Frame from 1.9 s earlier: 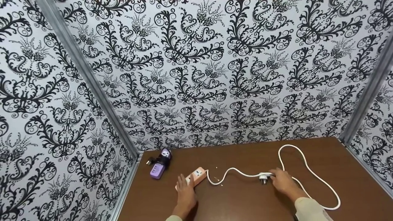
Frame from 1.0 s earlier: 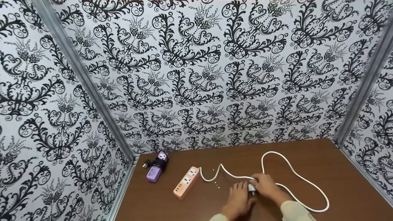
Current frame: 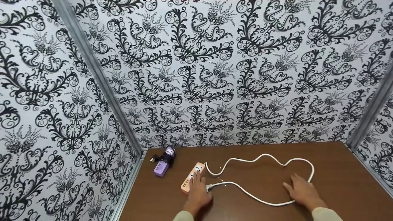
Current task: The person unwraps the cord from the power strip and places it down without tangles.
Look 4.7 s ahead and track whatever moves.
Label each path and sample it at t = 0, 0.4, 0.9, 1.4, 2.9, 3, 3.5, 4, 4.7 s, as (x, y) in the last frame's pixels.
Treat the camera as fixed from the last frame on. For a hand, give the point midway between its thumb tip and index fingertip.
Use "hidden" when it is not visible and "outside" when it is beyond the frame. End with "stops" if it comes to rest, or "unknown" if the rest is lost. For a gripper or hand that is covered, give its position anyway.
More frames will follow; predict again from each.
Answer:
orange power strip with white cord: (193, 177) (186, 175) (184, 172) (186, 166) (185, 166) (186, 166) (189, 166) stops
left hand: (209, 187) (194, 181) (198, 178) (194, 174) (195, 174) (194, 174) (167, 174) (161, 173) (166, 172)
right hand: (290, 181) (311, 186) (318, 186) (322, 183) (319, 183) (317, 183) (313, 177) (319, 176) (316, 172)

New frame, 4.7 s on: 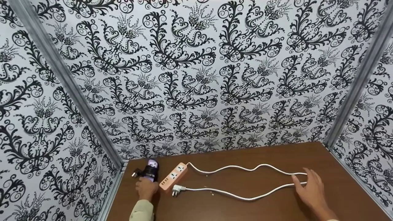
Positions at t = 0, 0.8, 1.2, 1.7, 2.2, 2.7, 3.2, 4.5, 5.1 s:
purple power strip with black cord: (149, 173) (162, 164) (202, 166) (212, 170) (211, 170) (216, 184) (199, 181) (199, 188) (201, 188)
left hand: (149, 185) (165, 174) (202, 177) (214, 184) (214, 184) (216, 197) (203, 193) (201, 203) (203, 203)
right hand: (300, 174) (280, 166) (243, 178) (228, 192) (227, 201) (237, 176) (259, 196) (266, 211) (256, 206)

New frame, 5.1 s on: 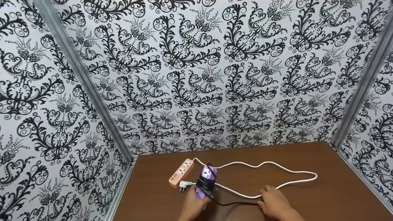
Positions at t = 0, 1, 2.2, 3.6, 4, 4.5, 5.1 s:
purple power strip with black cord: (206, 182) (216, 185) (196, 182) (197, 182) (203, 178) (205, 182) (207, 194)
left hand: (207, 196) (216, 196) (199, 196) (201, 194) (207, 191) (205, 194) (203, 203)
right hand: (259, 201) (223, 202) (253, 214) (244, 211) (214, 200) (213, 191) (225, 175)

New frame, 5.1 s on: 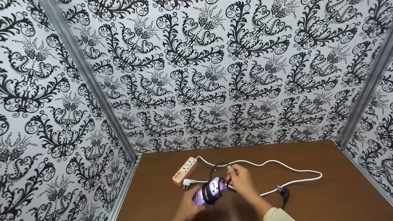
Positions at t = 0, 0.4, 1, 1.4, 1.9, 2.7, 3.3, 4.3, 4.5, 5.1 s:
purple power strip with black cord: (210, 192) (193, 178) (195, 180) (195, 181) (195, 182) (198, 181) (203, 178) (209, 182) (205, 180) (202, 180)
left hand: (206, 200) (197, 188) (199, 192) (199, 193) (200, 193) (202, 192) (207, 190) (210, 193) (207, 191) (205, 192)
right hand: (228, 173) (244, 185) (251, 206) (249, 211) (250, 211) (250, 208) (225, 197) (226, 178) (235, 176) (249, 192)

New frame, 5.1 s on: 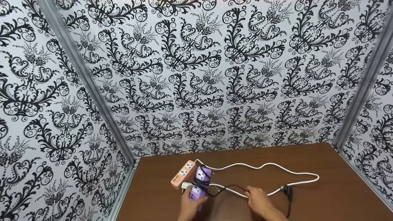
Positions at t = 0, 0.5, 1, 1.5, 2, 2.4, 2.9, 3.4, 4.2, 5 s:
purple power strip with black cord: (200, 184) (198, 185) (200, 186) (199, 185) (199, 184) (202, 183) (203, 181) (209, 185) (194, 187) (196, 187)
right hand: (247, 194) (245, 194) (243, 206) (244, 207) (244, 207) (231, 195) (216, 202) (220, 190) (247, 192) (249, 202)

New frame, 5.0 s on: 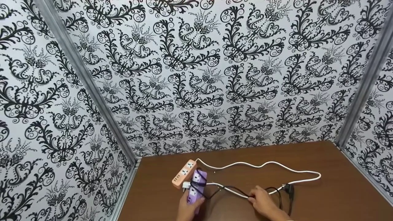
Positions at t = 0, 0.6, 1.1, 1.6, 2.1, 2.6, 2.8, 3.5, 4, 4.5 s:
purple power strip with black cord: (197, 187) (198, 188) (200, 184) (203, 181) (204, 181) (209, 188) (209, 188) (202, 187) stops
left hand: (201, 198) (202, 198) (204, 194) (209, 191) (209, 192) (211, 198) (211, 198) (205, 198) (207, 201) (207, 200)
right hand: (250, 201) (250, 201) (244, 193) (217, 195) (215, 196) (225, 185) (230, 183) (250, 192) (256, 198) (257, 199)

